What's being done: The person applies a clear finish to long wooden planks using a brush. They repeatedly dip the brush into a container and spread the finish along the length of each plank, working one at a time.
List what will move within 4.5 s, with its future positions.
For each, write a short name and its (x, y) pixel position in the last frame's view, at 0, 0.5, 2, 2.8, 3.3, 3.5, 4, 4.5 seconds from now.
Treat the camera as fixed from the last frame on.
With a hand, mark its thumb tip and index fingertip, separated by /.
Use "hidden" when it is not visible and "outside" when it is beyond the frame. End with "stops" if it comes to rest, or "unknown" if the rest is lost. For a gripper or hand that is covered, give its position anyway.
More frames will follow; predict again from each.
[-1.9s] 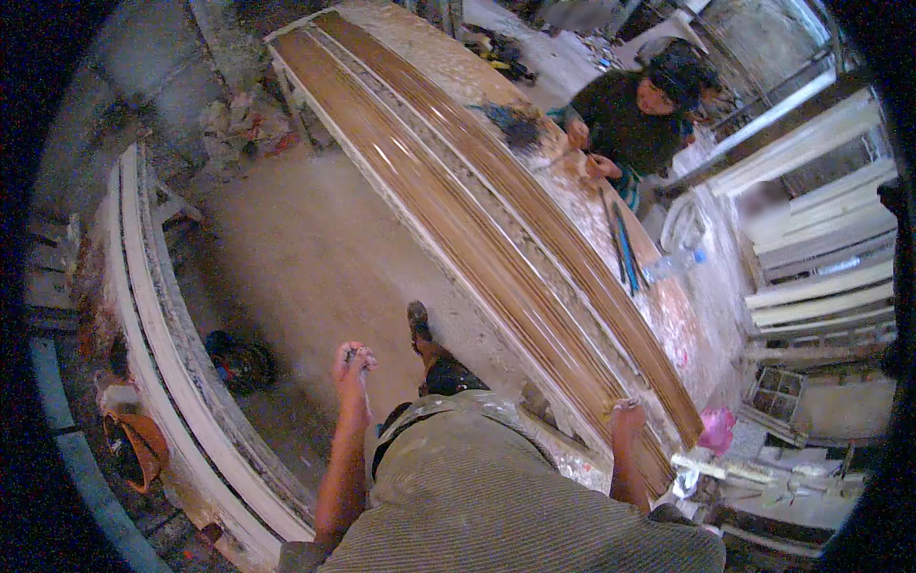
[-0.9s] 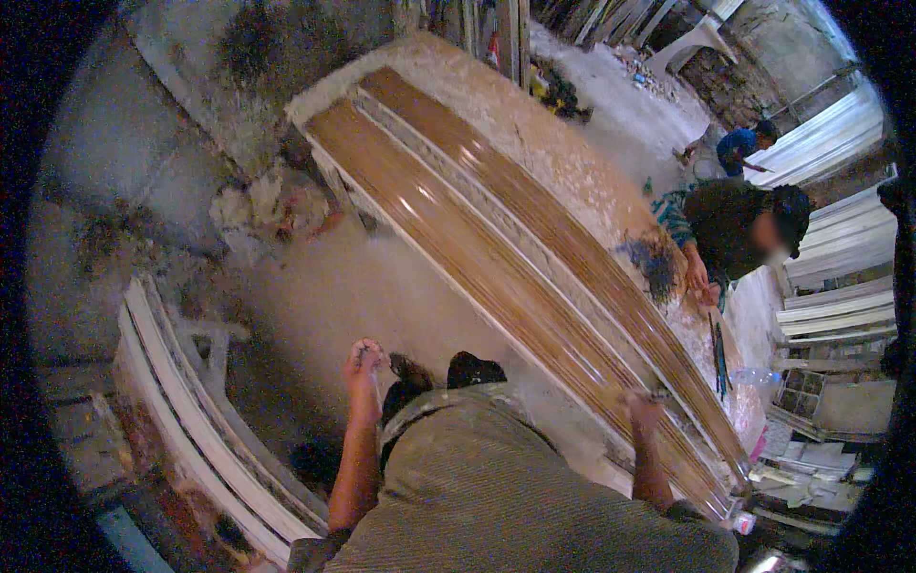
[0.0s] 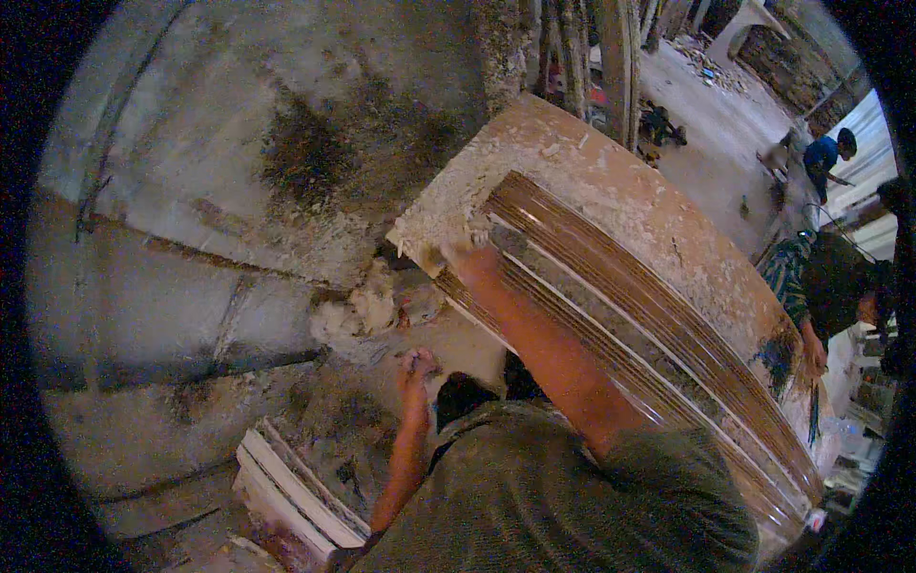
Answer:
paintbrush with yellowish bristles: (449, 256) (651, 417) (669, 431) (724, 455) (740, 487) (747, 498) (781, 517) (778, 533)
left hand: (428, 358)/(428, 359) (419, 289)/(421, 286) (521, 308)/(524, 292) (711, 432)/(713, 426) (767, 469)/(769, 465) (781, 469)/(781, 465) (782, 513)/(784, 509) (769, 527)/(771, 522)
right hand: (453, 255)/(454, 247) (649, 414)/(648, 408) (669, 424)/(671, 423) (722, 459)/(724, 457) (736, 492)/(738, 486) (747, 498)/(748, 494) (781, 517)/(782, 515) (774, 531)/(779, 534)

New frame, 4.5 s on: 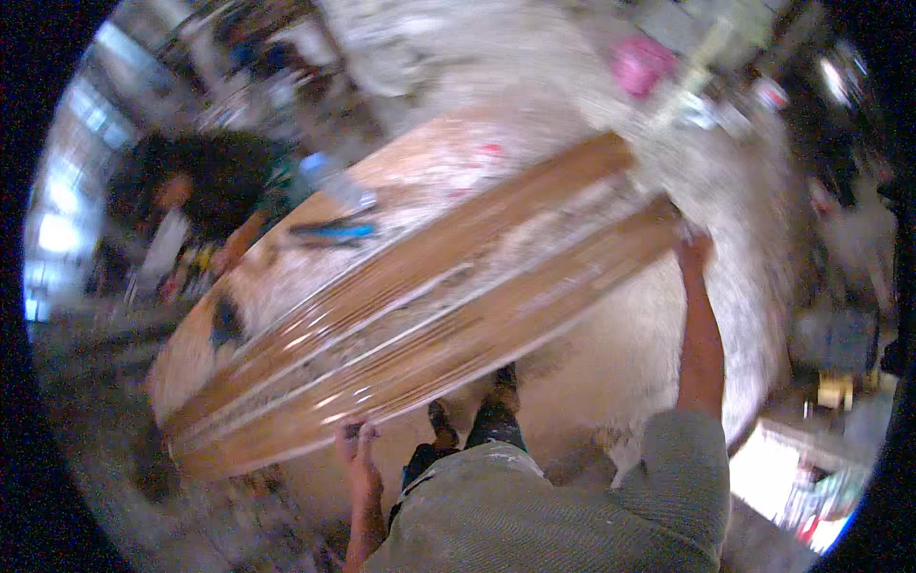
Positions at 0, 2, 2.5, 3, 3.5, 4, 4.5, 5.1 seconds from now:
paintbrush with yellowish bristles: (687, 229) (185, 448) (224, 443) (403, 365) (668, 219) (627, 156) (365, 389) (244, 426)
left hand: (371, 426)/(364, 420) (247, 522)/(248, 522) (233, 469)/(232, 458) (299, 466)/(306, 457) (321, 422)/(326, 416) (346, 429)/(348, 424) (334, 472)/(338, 467) (306, 538)/(309, 534)
right hand: (673, 238)/(690, 226) (184, 449)/(183, 443) (228, 444)/(224, 443) (401, 369)/(397, 362) (667, 222)/(665, 221) (616, 166)/(628, 159) (361, 381)/(363, 383) (240, 426)/(238, 422)

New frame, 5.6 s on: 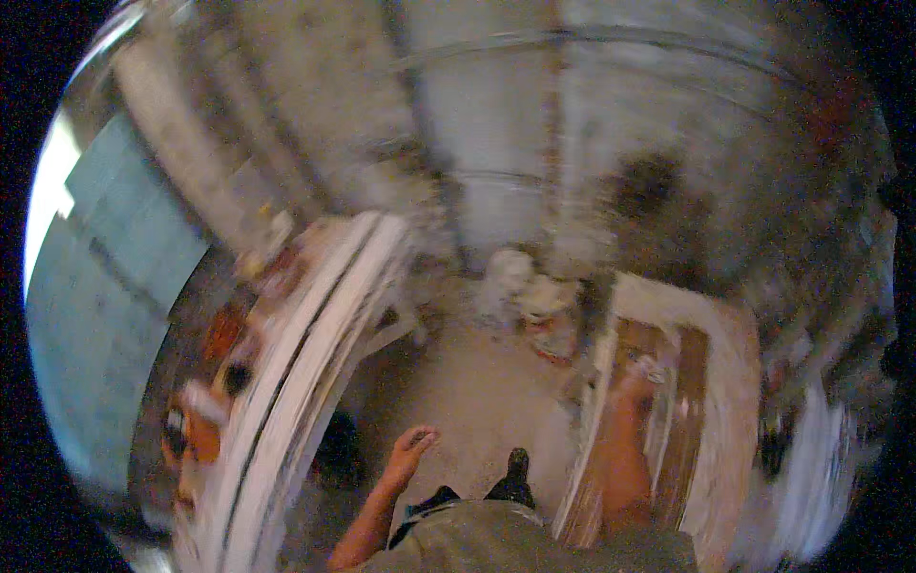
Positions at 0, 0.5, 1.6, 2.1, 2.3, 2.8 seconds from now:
paintbrush with yellowish bristles: (641, 364) (511, 345) (234, 478) (205, 501) (203, 509) hidden
left hand: (431, 441)/(433, 437) (401, 468)/(403, 465) (303, 536)/(310, 537) outside outside outside
right hand: (645, 364)/(648, 364) (525, 338)/(526, 338) (238, 462)/(239, 463) (200, 505)/(201, 506) (195, 508)/(196, 509) (191, 546)/(192, 542)

